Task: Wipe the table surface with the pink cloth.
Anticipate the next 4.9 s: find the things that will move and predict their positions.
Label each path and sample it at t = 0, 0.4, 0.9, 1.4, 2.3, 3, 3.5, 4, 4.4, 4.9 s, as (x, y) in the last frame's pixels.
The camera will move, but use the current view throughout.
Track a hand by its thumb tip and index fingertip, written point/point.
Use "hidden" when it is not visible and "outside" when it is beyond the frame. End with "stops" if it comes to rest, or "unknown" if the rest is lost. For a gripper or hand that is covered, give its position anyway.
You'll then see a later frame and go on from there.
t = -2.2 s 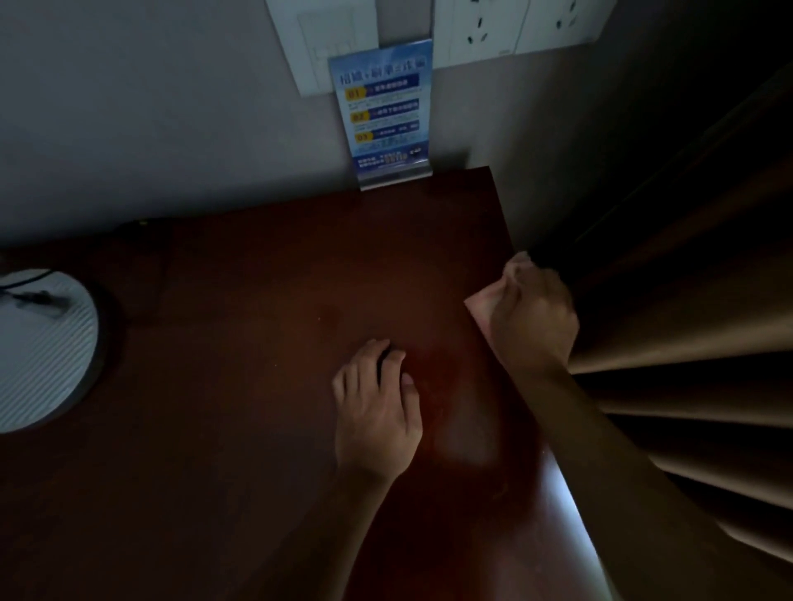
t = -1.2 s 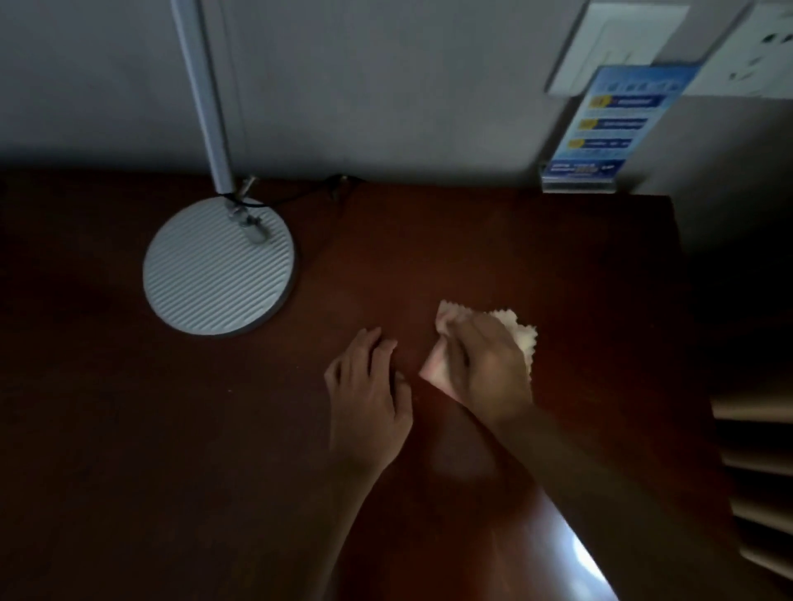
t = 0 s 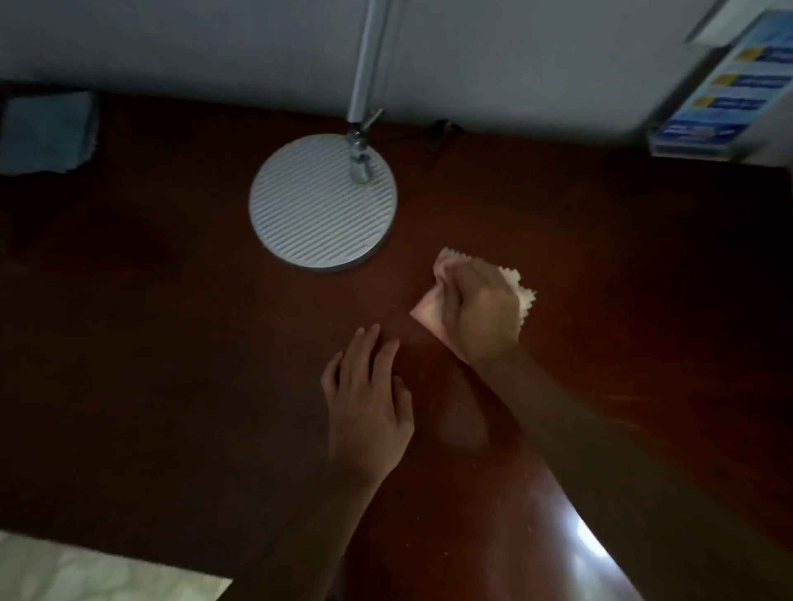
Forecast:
pink cloth: (471, 300) (420, 305) (380, 341) (363, 322) (217, 293) (156, 342) (161, 312) (181, 292) (234, 271) (229, 256)
left hand: (393, 379)/(390, 345) (327, 378)/(315, 352) (324, 380)/(316, 357) (196, 392)/(201, 361) (136, 373)/(146, 346) (124, 373)/(129, 354) stops
right hand: (450, 281)/(446, 273) (395, 285)/(391, 283) (355, 327)/(348, 321) (354, 297)/(359, 297) (203, 274)/(199, 261) (122, 345)/(123, 337) (134, 308)/(133, 304) (166, 279)/(157, 270) (231, 253)/(229, 241) (215, 231)/(210, 223)

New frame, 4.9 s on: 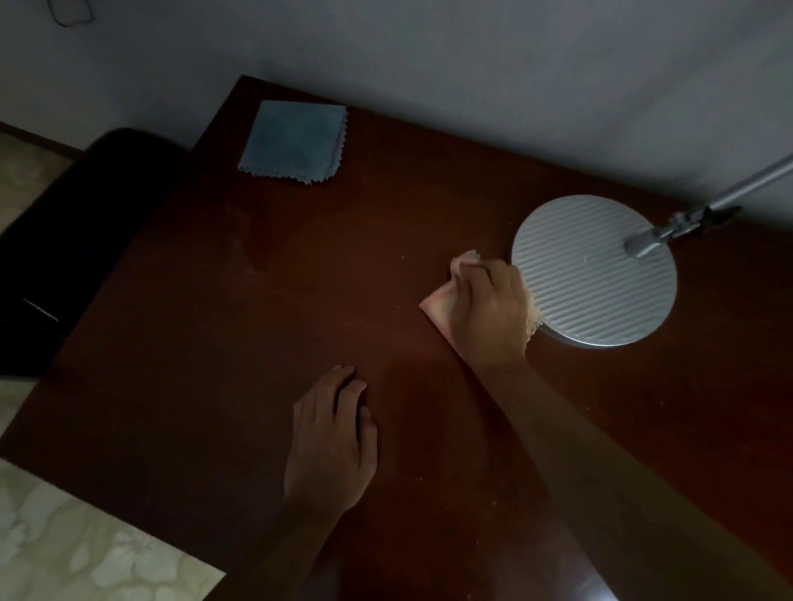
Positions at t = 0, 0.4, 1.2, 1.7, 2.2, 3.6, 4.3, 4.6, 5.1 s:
pink cloth: (478, 306) (463, 241) (431, 413) (440, 237) (421, 389) outside outside outside (761, 512)
left hand: (361, 407)/(360, 386) (364, 406)/(362, 383) (359, 408)/(357, 385) (363, 408)/(363, 386) (355, 406)/(355, 384) outside outside (734, 521)/(703, 466) (701, 499)/(667, 452)
right hand: (469, 276)/(467, 268) (457, 216)/(450, 211) (400, 399)/(389, 389) (430, 227)/(418, 212) (388, 378)/(383, 366) outside outside outside (729, 501)/(713, 468)

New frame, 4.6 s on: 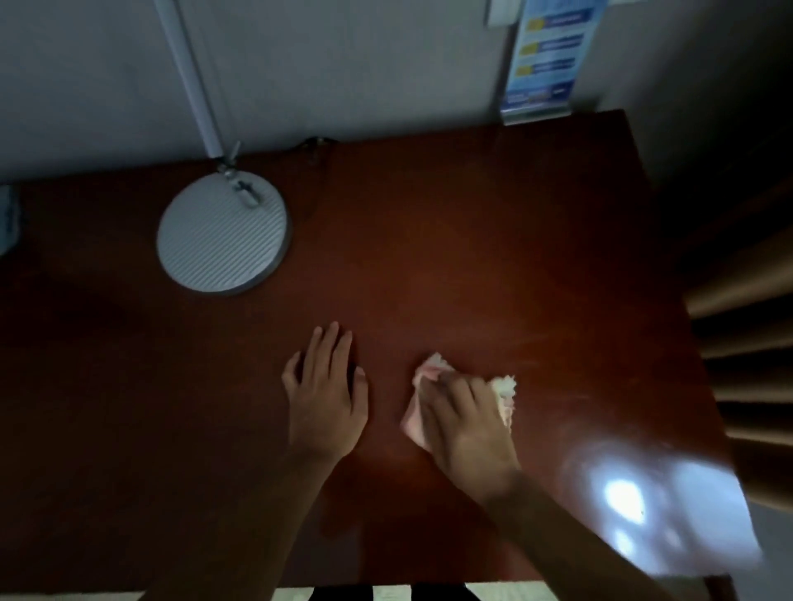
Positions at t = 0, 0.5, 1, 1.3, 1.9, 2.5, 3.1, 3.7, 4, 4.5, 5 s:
pink cloth: (455, 401) (374, 352) (345, 328) (310, 337) (257, 357) (127, 357) (89, 281) (109, 234) (87, 259) (111, 185) (121, 391)
left hand: (357, 368)/(346, 338) (324, 364)/(312, 341) (320, 375)/(307, 335) (288, 387)/(272, 345) (137, 405)/(132, 380) (69, 382)/(67, 366) (68, 381)/(74, 364) (68, 381)/(72, 365) (69, 382)/(74, 366) (64, 374)/(73, 361) (55, 378)/(70, 364)
right hand: (435, 403)/(432, 376) (346, 355)/(341, 337) (317, 339)/(308, 321) (275, 344)/(277, 331) (233, 336)/(247, 325) (98, 349)/(109, 342) (53, 271)/(78, 269) (79, 233)/(89, 231) (58, 255)/(75, 255) (75, 174)/(104, 172) (76, 394)/(98, 390)

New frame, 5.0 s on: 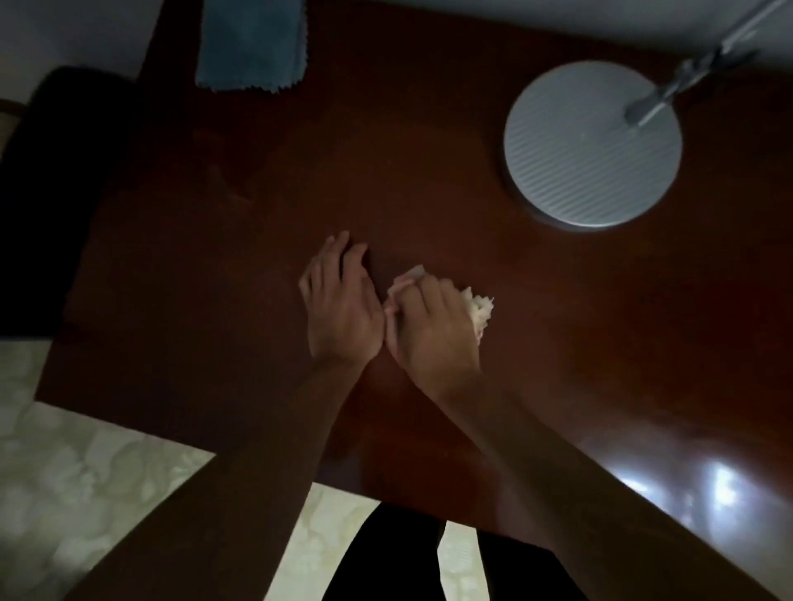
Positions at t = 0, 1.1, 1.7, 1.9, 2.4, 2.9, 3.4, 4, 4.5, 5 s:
pink cloth: (436, 310) outside (700, 379) (673, 300) (725, 274) outside outside outside (612, 511) (241, 467)
left hand: (364, 269)/(359, 252) outside (704, 326)/(663, 297) (693, 311)/(656, 280) (689, 314)/(646, 279) outside outside outside outside/(683, 580) (88, 595)/outside
right hand: (392, 297)/(398, 297) outside (754, 360)/(743, 349) (723, 275)/(704, 261) (785, 251)/(774, 245) outside outside outside (767, 552)/(701, 485) (229, 534)/(218, 482)

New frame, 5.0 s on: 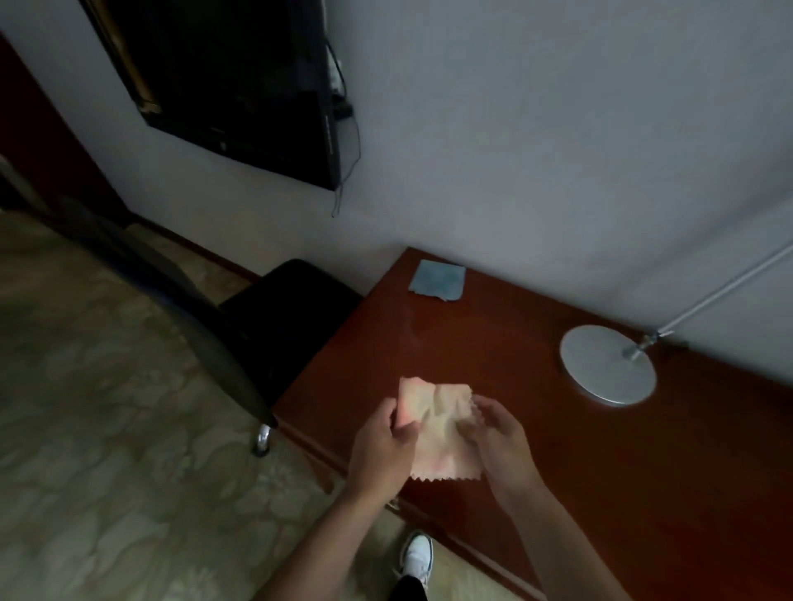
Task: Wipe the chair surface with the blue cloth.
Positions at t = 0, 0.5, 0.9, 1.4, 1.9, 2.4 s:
pink cloth: (437, 429) (479, 337) (481, 311) (491, 310) stops
blue cloth: (437, 280) (437, 280) (437, 280) (438, 288) (411, 292) (328, 341)
left hand: (417, 422)/(412, 425) (407, 330)/(419, 316) (415, 293)/(423, 287) (392, 284)/(400, 280) (372, 266)/(376, 264) (318, 308)/(321, 306)
right hand: (459, 425)/(461, 402) (486, 324)/(492, 311) (499, 294)/(515, 290) (444, 277)/(465, 280) (404, 274)/(412, 272) (319, 316)/(321, 304)

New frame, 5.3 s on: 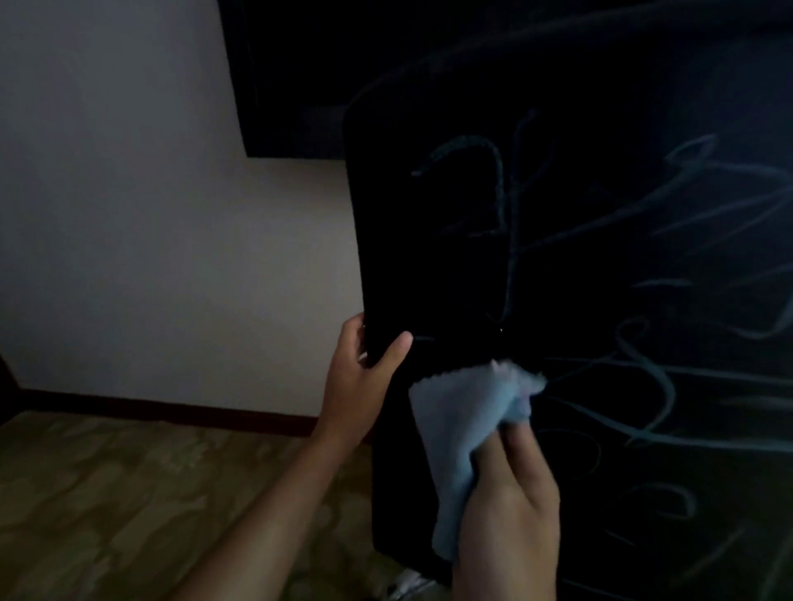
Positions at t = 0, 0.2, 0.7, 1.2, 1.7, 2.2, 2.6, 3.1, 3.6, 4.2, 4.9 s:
blue cloth: (465, 427) (459, 239) (403, 205) (475, 184) (513, 227) (653, 182) (730, 213) outside (721, 243) outside (663, 229)
left hand: (412, 331)/(389, 311) (378, 255)/(370, 230) (356, 222)/(348, 155) (433, 238)/(417, 132) (468, 216)/(436, 123) (561, 194)/(560, 85) (763, 122)/outside (774, 79)/outside (724, 94)/outside (692, 115)/(779, 3) (429, 280)/(429, 215)
right hand: (485, 418)/(483, 374) (474, 252)/(516, 191) (401, 230)/(382, 190) (467, 209)/(458, 155) (505, 255)/(497, 197) (656, 212)/(668, 141) (657, 242)/(685, 176) outside (704, 271)/(738, 217) outside (641, 274)/(683, 212)

